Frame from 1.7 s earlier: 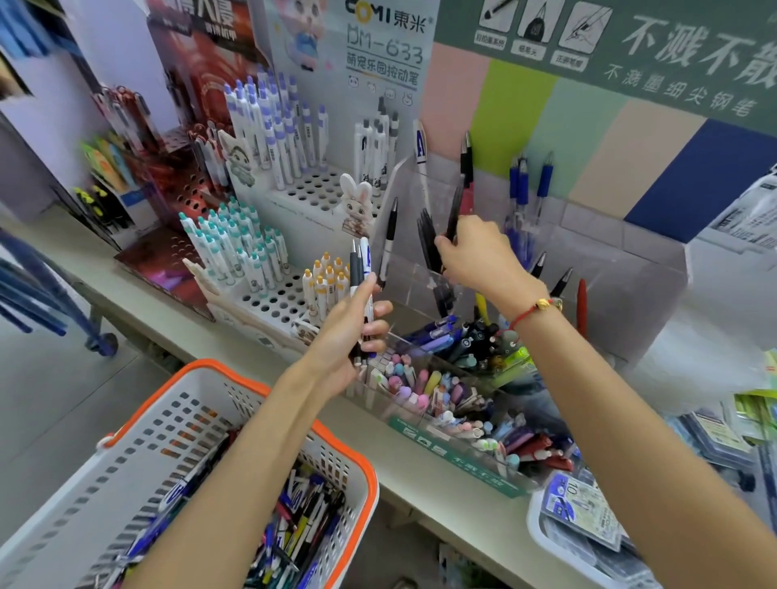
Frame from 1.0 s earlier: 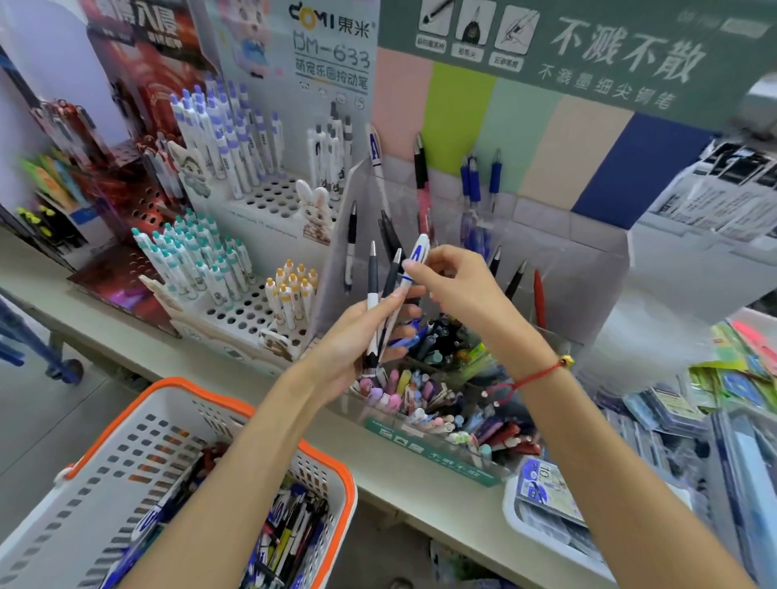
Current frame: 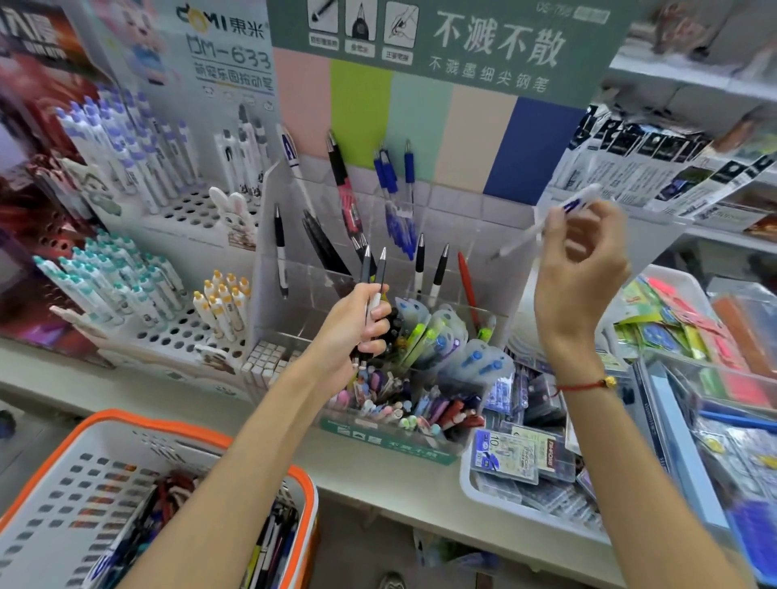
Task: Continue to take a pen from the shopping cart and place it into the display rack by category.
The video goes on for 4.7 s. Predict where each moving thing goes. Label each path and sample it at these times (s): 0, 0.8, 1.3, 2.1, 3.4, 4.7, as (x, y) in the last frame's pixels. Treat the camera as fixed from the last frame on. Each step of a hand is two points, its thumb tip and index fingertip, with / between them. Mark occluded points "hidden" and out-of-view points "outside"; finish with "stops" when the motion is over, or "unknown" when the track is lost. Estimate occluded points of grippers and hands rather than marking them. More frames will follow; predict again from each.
white pen with blue-marked cap: (546, 222) (441, 203) (441, 203) (441, 203) (441, 203) hidden
black-and-white click pen: (378, 291) (381, 293) (468, 237) hidden (432, 289) hidden
black-and-white click pen: (365, 285) (367, 294) (362, 289) (405, 286) (414, 284) hidden
left hand: (379, 290)/(384, 299) (385, 279)/(404, 277) (377, 277)/(399, 274) (408, 274)/(421, 271) (216, 445)/(224, 419) outside
right hand: (557, 204)/(570, 203) (426, 179)/(451, 183) (490, 216)/(485, 217) (412, 245)/(411, 260) (242, 429)/(251, 427) outside

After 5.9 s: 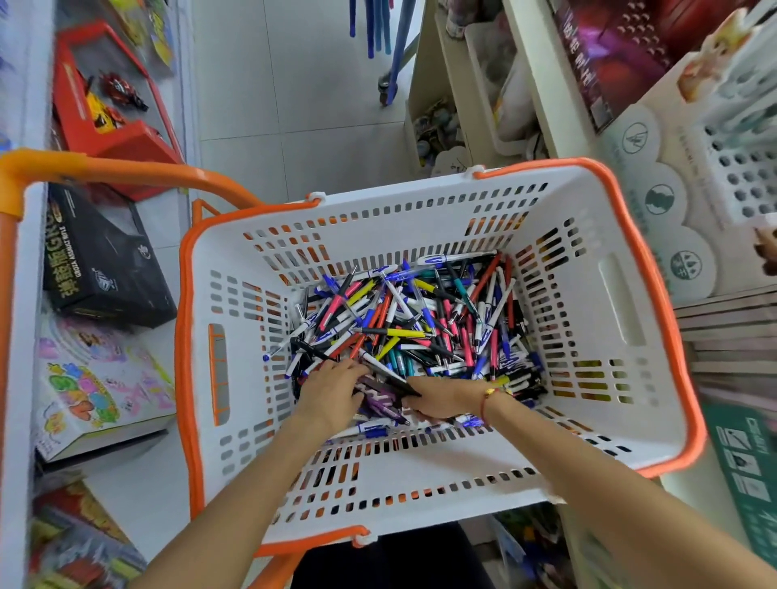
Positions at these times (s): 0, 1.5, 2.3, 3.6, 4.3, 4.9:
purple pen with black grip: (381, 401) (470, 310) (536, 350) (495, 349) (477, 277) (534, 347)
purple pen with black grip: hidden (451, 272) (510, 322) (483, 314) (457, 264) (440, 289)
slim black pen: hidden (499, 299) (554, 323) (522, 313) (503, 266) (464, 278)
slim black pen: hidden (487, 301) (539, 323) (511, 313) (491, 268) (453, 278)
left hand: (363, 388)/(370, 360) (482, 261)/(502, 270) (554, 306)/(575, 291) (535, 304)/(555, 292) (499, 243)/(512, 226) (470, 239)/(494, 236)
right hand: (404, 398)/(413, 408) (495, 316)/(510, 353) (553, 381)/(540, 422) (507, 367)/(506, 407) (494, 305)/(484, 318) (595, 363)/(569, 356)

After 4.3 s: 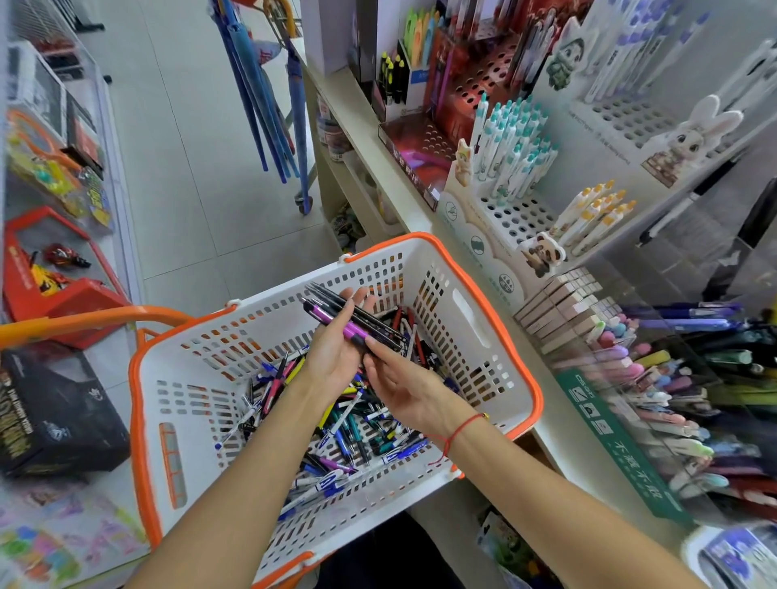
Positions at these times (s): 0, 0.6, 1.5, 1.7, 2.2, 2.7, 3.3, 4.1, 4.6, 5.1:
purple pen with black grip: (346, 328) (393, 364) (558, 341) (626, 335) outside outside outside stops
purple pen with black grip: (333, 323) (328, 344) (533, 346) (595, 348) (726, 341) outside outside outside outside outside
slim black pen: (364, 316) (342, 331) (540, 358) (608, 352) (738, 343) outside outside outside outside outside
slim black pen: (357, 319) (334, 333) (550, 355) (624, 350) outside outside outside outside outside (713, 259)
left hand: (357, 302)/(361, 289) (337, 304)/(353, 298) (587, 323)/(605, 332) (678, 314)/(697, 327) outside outside outside outside outside (747, 234)/outside
right hand: (363, 344)/(360, 354) (430, 362)/(418, 363) (598, 301)/(602, 330) (688, 307)/(669, 321) outside outside outside outside outside outside

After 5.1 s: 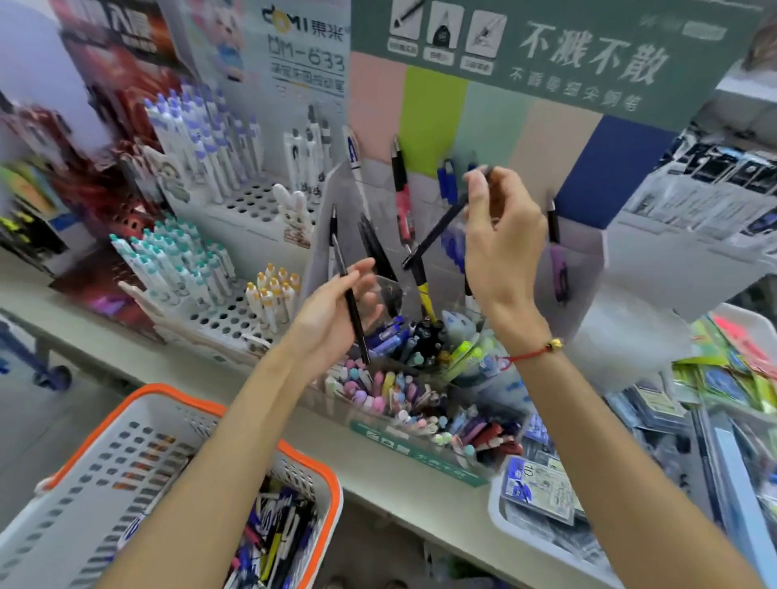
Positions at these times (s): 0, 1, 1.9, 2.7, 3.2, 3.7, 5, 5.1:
slim black pen: (442, 226) (386, 251) (386, 251) hidden hidden hidden hidden hidden
slim black pen: (351, 304) (413, 216) (396, 287) hidden hidden hidden hidden hidden
yellow pen with black grip: hidden hidden hidden hidden hidden outside (130, 547) (143, 538)
slim black pen: hidden hidden hidden hidden hidden hidden (140, 532) (139, 559)
left hand: (361, 274)/(380, 262) (343, 297)/(350, 254) (261, 368)/(274, 354) outside outside outside outside outside
right hand: (481, 172)/(467, 186) (449, 173)/(443, 172) (304, 356)/(304, 358) outside outside outside (134, 574)/outside (139, 567)/outside

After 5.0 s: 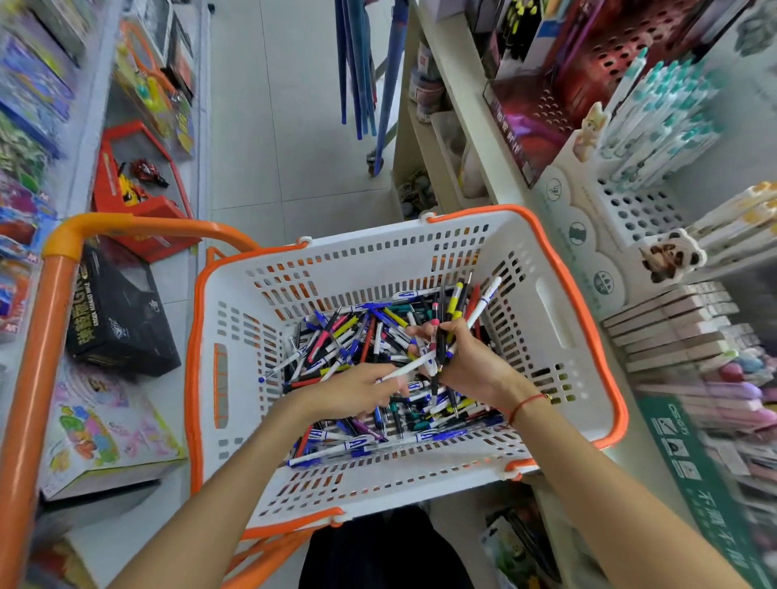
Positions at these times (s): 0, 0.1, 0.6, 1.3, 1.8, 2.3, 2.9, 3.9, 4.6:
white pen with blue-marked cap: (482, 304) (491, 303) (459, 297) (486, 300) (507, 270) (490, 286) (489, 291) (439, 309) (450, 294)
white pen with blue-marked cap: (407, 368) (392, 358) (368, 315) (351, 315) (385, 321) (401, 347) (364, 299) (349, 296) (340, 292)
white pen with blue-marked cap: hidden (429, 352) (403, 366) (393, 303) (427, 314) (418, 335) (381, 283) (358, 282) (346, 284)
yellow pen with black grip: (453, 306) (461, 309) (426, 303) (451, 306) (482, 270) (463, 291) (464, 302) (411, 317) (427, 294)
yellow pen with black grip: hidden hidden (433, 312) (459, 309) hidden hidden (467, 320) (438, 329) (444, 315)
pink pen with black grip: (435, 328) (440, 328) (412, 321) hidden hidden hidden (448, 319) (398, 361) hidden
slim black pen: (465, 304) (449, 318) (408, 349) (431, 322) (464, 286) (451, 299) (455, 307) (401, 322) (421, 309)
left hand: (404, 375)/(410, 393) (388, 375)/(400, 385) (388, 325)/(403, 339) (357, 297)/(377, 293) (398, 325)/(413, 310) (436, 365)/(414, 385) (398, 300)/(396, 317) (357, 306)/(366, 325) (390, 292)/(379, 313)
right hand: (434, 324)/(433, 340) (439, 323)/(439, 335) (406, 328)/(404, 339) (424, 302)/(417, 312) (449, 280)/(428, 288) (428, 305)/(407, 313) (442, 323)/(440, 324) (432, 354)/(421, 363) (424, 322)/(414, 335)

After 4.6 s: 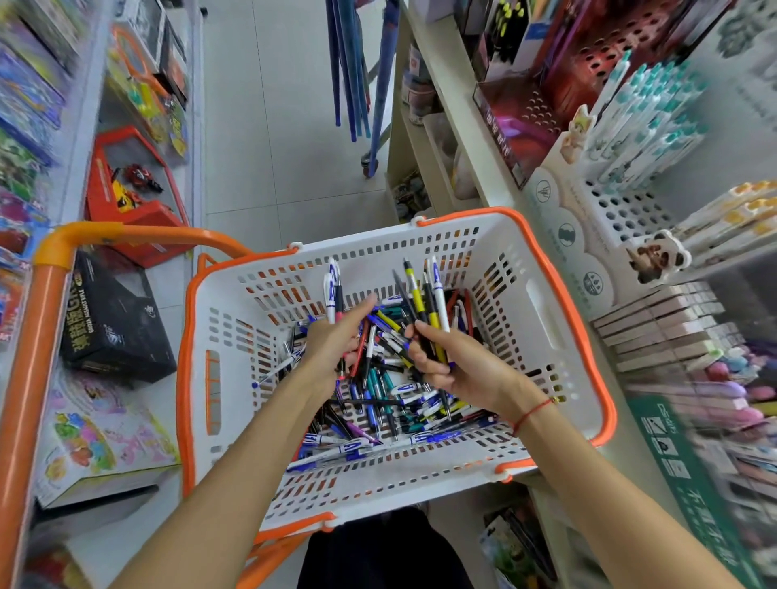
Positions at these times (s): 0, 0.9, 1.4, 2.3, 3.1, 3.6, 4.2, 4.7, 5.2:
white pen with blue-marked cap: (439, 298) (413, 339) (439, 281) (435, 343) (424, 283) (479, 331) (769, 367) outside outside
white pen with blue-marked cap: (330, 298) (365, 304) (386, 333) (362, 304) (340, 295) (449, 268) outside outside outside
white pen with blue-marked cap: (336, 289) (370, 289) (396, 313) (372, 283) (340, 276) (469, 278) outside outside outside
yellow pen with black grip: (416, 298) (389, 359) (397, 355) (378, 317) (373, 334) (463, 316) (750, 336) outside outside
yellow pen with black grip: (433, 318) (428, 356) (439, 302) (415, 349) (384, 344) (470, 331) (742, 358) outside outside
slim black pen: (410, 313) (355, 403) (368, 390) (362, 361) (363, 347) (448, 330) (696, 346) (758, 342) outside
left hand: (379, 296)/(370, 317) (374, 314)/(379, 329) (414, 330)/(414, 357) (406, 310)/(401, 333) (393, 304)/(406, 304) (493, 282)/(503, 289) outside outside outside
right hand: (414, 326)/(404, 339) (424, 380)/(402, 399) (411, 315)/(421, 326) (415, 343)/(402, 361) (436, 312)/(417, 319) (524, 319)/(506, 328) outside outside unknown

